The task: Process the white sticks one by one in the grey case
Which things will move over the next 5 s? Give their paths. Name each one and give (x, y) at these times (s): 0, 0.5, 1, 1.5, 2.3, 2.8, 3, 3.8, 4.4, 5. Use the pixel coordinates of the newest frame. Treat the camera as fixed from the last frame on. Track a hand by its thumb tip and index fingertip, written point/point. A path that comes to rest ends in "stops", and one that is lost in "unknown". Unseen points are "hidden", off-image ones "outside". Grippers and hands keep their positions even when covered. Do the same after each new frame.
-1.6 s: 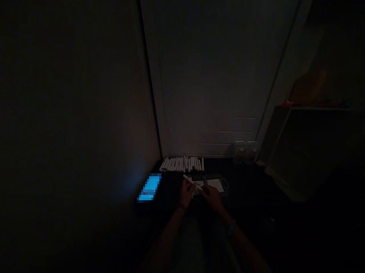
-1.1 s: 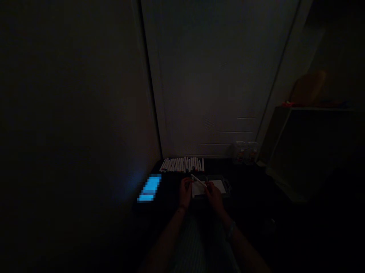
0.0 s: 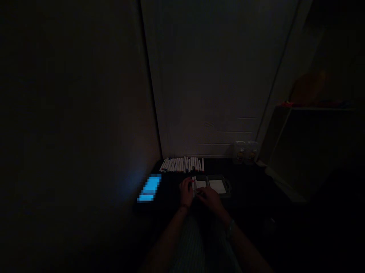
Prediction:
left hand: (191, 187)/(194, 181) (189, 188)/(194, 182) (189, 189)/(194, 181) (190, 189)/(195, 181) (190, 190)/(195, 181) (191, 189)/(195, 181) (192, 187)/(196, 182) (191, 187)/(195, 183) (192, 187)/(195, 182) (181, 173)/(178, 169)
right hand: (199, 196)/(198, 191) (198, 197)/(197, 191) (200, 195)/(197, 189) (199, 195)/(195, 188) (198, 198)/(194, 195) (199, 197)/(195, 196) (198, 197)/(195, 197) (198, 197)/(194, 197) (207, 189)/(204, 189) (228, 191)/(226, 185)

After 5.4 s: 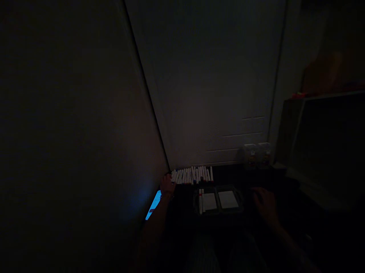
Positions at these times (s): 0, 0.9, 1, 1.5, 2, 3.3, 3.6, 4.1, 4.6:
white marker-like stick: hidden hidden hidden (173, 174) (188, 174) (209, 184) (212, 185) (206, 195) (206, 193)
left hand: (174, 182)/(172, 177) (174, 185)/(178, 178) (174, 184)/(178, 179) (174, 183)/(179, 178) (180, 184)/(181, 180) (211, 207)/(210, 196) (209, 205)/(209, 196) (202, 191)/(203, 188) (196, 189)/(197, 188)
right hand: (254, 194)/(251, 189) (251, 196)/(249, 192) (251, 196)/(248, 192) (249, 197)/(246, 194) (244, 199)/(241, 192) (217, 192)/(215, 189) (219, 194)/(216, 191) (215, 199)/(212, 196) (214, 198)/(212, 194)

